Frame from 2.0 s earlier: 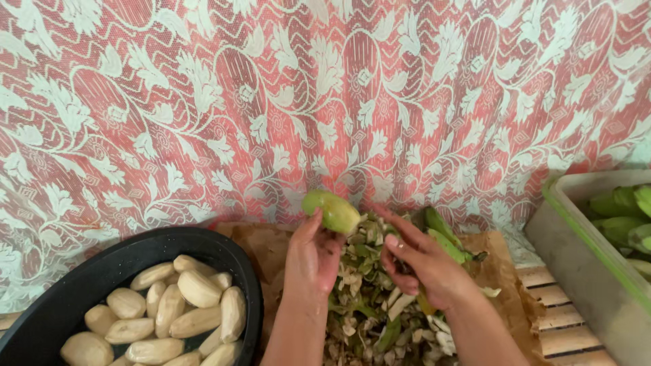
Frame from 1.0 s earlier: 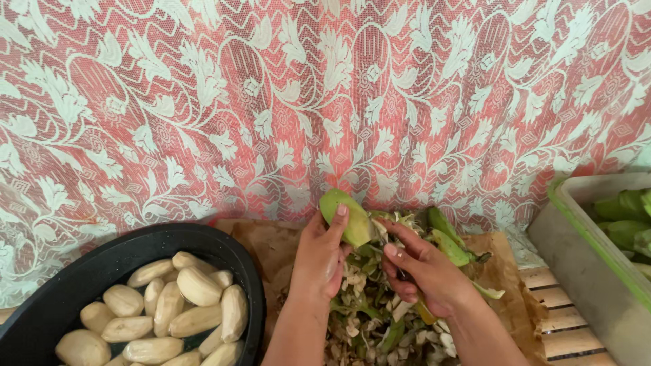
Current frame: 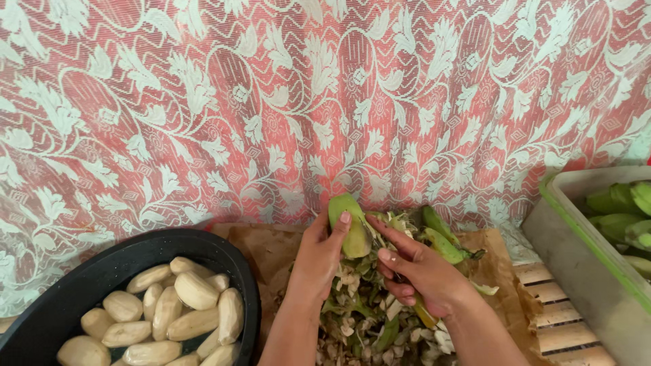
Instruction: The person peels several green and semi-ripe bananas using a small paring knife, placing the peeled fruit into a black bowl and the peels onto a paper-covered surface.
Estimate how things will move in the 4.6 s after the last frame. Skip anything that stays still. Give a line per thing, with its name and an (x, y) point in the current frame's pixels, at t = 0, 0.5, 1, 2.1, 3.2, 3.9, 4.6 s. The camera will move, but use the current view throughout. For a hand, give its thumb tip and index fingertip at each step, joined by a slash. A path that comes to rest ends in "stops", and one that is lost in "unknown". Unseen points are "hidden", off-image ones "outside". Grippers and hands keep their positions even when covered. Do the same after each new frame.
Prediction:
green banana: (349, 226) (357, 224) (363, 227) (367, 229) (364, 235) (355, 217) (360, 230)
yellow-handled paring knife: (401, 279) (398, 271) (402, 276) (406, 271) (413, 265) (398, 271) (404, 271)
left hand: (346, 215)/(339, 204) (363, 220)/(345, 200) (370, 227)/(353, 200) (364, 230)/(360, 210) (359, 242)/(360, 217) (348, 220)/(340, 205) (357, 236)/(349, 215)
right hand: (380, 253)/(372, 220) (386, 240)/(380, 219) (391, 242)/(381, 218) (393, 242)/(387, 212) (409, 240)/(387, 224) (386, 245)/(374, 217) (397, 240)/(384, 229)

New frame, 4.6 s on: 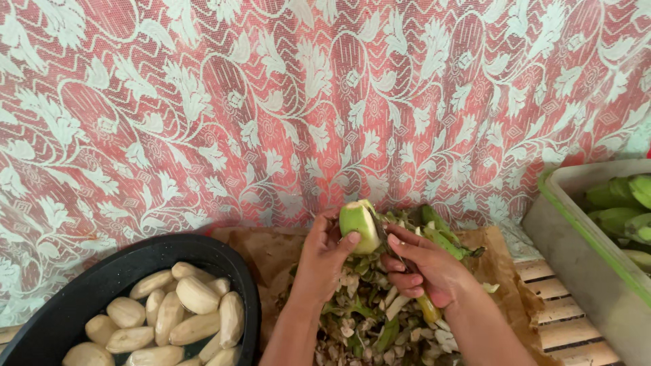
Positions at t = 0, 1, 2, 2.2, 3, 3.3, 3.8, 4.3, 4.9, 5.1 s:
green banana: (359, 227) (342, 216) (348, 216) (349, 218) (352, 220) (352, 219) (360, 225) (351, 224) (371, 237) (368, 242)
yellow-handled paring knife: (404, 267) (401, 267) (402, 266) (403, 266) (404, 271) (401, 279) (404, 260) (410, 265) (417, 275) (417, 272)
left hand: (356, 233)/(348, 213) (325, 218)/(331, 203) (332, 222)/(333, 203) (329, 221)/(334, 200) (346, 222)/(339, 202) (344, 221)/(339, 203) (362, 234)/(347, 206) (343, 228)/(340, 203) (375, 254)/(368, 213) (367, 254)/(363, 216)
right hand: (396, 236)/(384, 226) (392, 237)/(377, 229) (390, 243)/(374, 226) (393, 237)/(382, 232) (387, 244)/(376, 232) (383, 254)/(372, 229) (395, 230)/(394, 237) (392, 248)/(402, 213) (402, 245)/(387, 224) (407, 244)/(388, 228)

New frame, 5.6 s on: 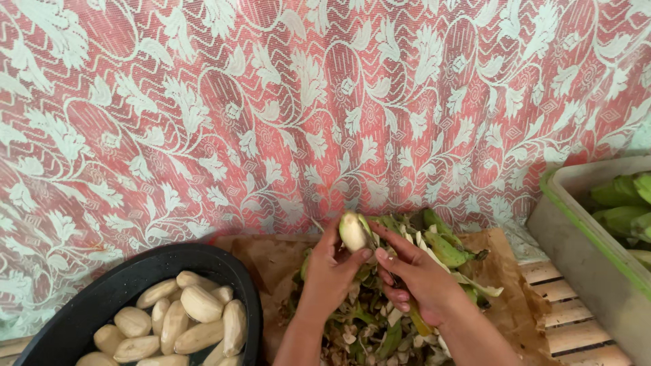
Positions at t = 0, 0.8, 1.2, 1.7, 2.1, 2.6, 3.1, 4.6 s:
green banana: (354, 233) (345, 232) (341, 230) (345, 235) (340, 229) (344, 233) (353, 239) (361, 239)
left hand: (369, 252)/(353, 216) (349, 241)/(339, 213) (355, 243)/(334, 216) (346, 240)/(339, 214) (336, 233)/(332, 215) (341, 237)/(339, 215) (354, 246)/(347, 218) (360, 247)/(352, 219)

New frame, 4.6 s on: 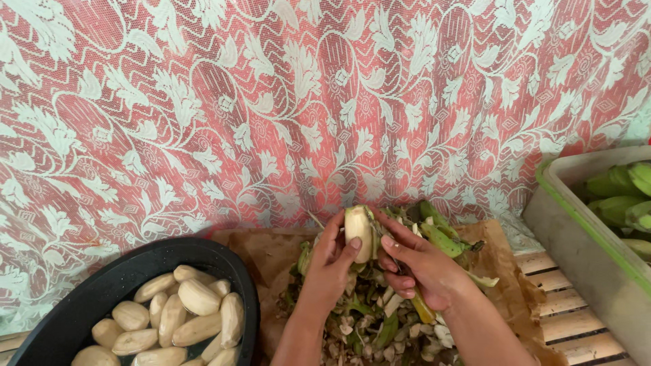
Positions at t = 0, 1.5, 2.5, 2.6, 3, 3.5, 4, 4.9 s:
green banana: (359, 233) (333, 222) (353, 233) (356, 230) (348, 234) (331, 223) (335, 223) (342, 230)
yellow-handled paring knife: (401, 268) (391, 273) (395, 273) (395, 263) (402, 266) (402, 265) (379, 261) (394, 274)
left hand: (358, 240)/(350, 213) (330, 226)/(324, 202) (355, 236)/(348, 211) (359, 238)/(350, 209) (340, 242)/(343, 215) (324, 227)/(324, 206) (331, 231)/(328, 209) (339, 235)/(335, 212)
right hand: (385, 241)/(372, 215) (375, 244)/(364, 235) (381, 244)/(374, 234) (382, 237)/(376, 234) (392, 231)/(393, 241) (382, 247)/(385, 215) (360, 259)/(359, 220) (376, 248)/(363, 231)

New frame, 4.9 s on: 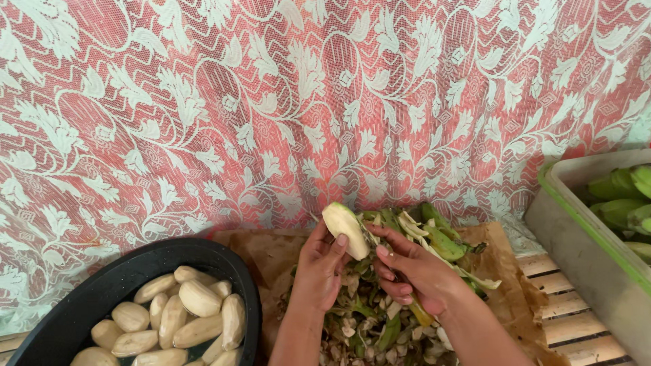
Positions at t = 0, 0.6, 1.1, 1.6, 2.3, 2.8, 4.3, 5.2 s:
green banana: (346, 230) (347, 243) (354, 247) (351, 238) (336, 226) (328, 226) (331, 231) (340, 235)
yellow-handled paring knife: (398, 276) (403, 280) (400, 279) (404, 266) (380, 268) (392, 281) (390, 287) (393, 274)
left hand: (343, 236)/(339, 212) (342, 250)/(343, 223) (356, 256)/(351, 223) (343, 242)/(341, 218) (328, 235)/(324, 214) (313, 234)/(315, 211) (331, 232)/(328, 213) (340, 240)/(334, 215)
right hand: (381, 249)/(367, 232) (388, 253)/(368, 235) (380, 253)/(367, 229) (396, 231)/(388, 228) (358, 266)/(363, 228) (376, 253)/(364, 235) (371, 260)/(361, 242) (381, 250)/(362, 237)

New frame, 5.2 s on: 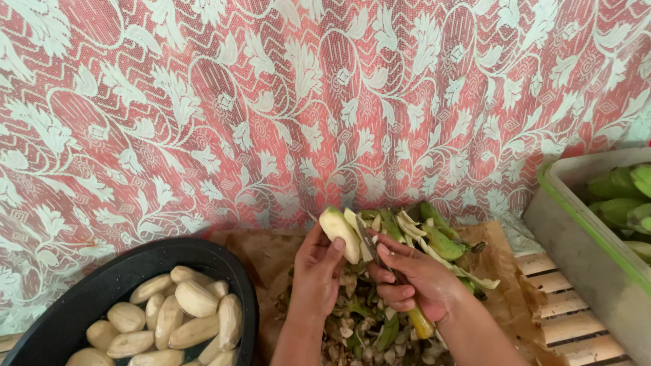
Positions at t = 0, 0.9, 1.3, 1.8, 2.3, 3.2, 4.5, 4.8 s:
green banana: (341, 235) (357, 243) (337, 230) (344, 232) (345, 234) (331, 226) (327, 231) (326, 232)
yellow-handled paring knife: (394, 274) (403, 278) (404, 277) (392, 284) (401, 280) (415, 273) (379, 265) (397, 263)
left hand: (340, 240)/(335, 214) (365, 257)/(357, 222) (343, 239)/(332, 212) (346, 240)/(335, 215) (346, 243)/(336, 215) (324, 235)/(319, 213) (321, 236)/(317, 218) (311, 235)/(317, 212)
right hand: (383, 251)/(363, 237) (384, 254)/(373, 223) (385, 250)/(375, 219) (369, 260)/(363, 226) (380, 252)/(368, 233) (394, 233)/(394, 237) (359, 268)/(358, 225) (378, 254)/(370, 221)

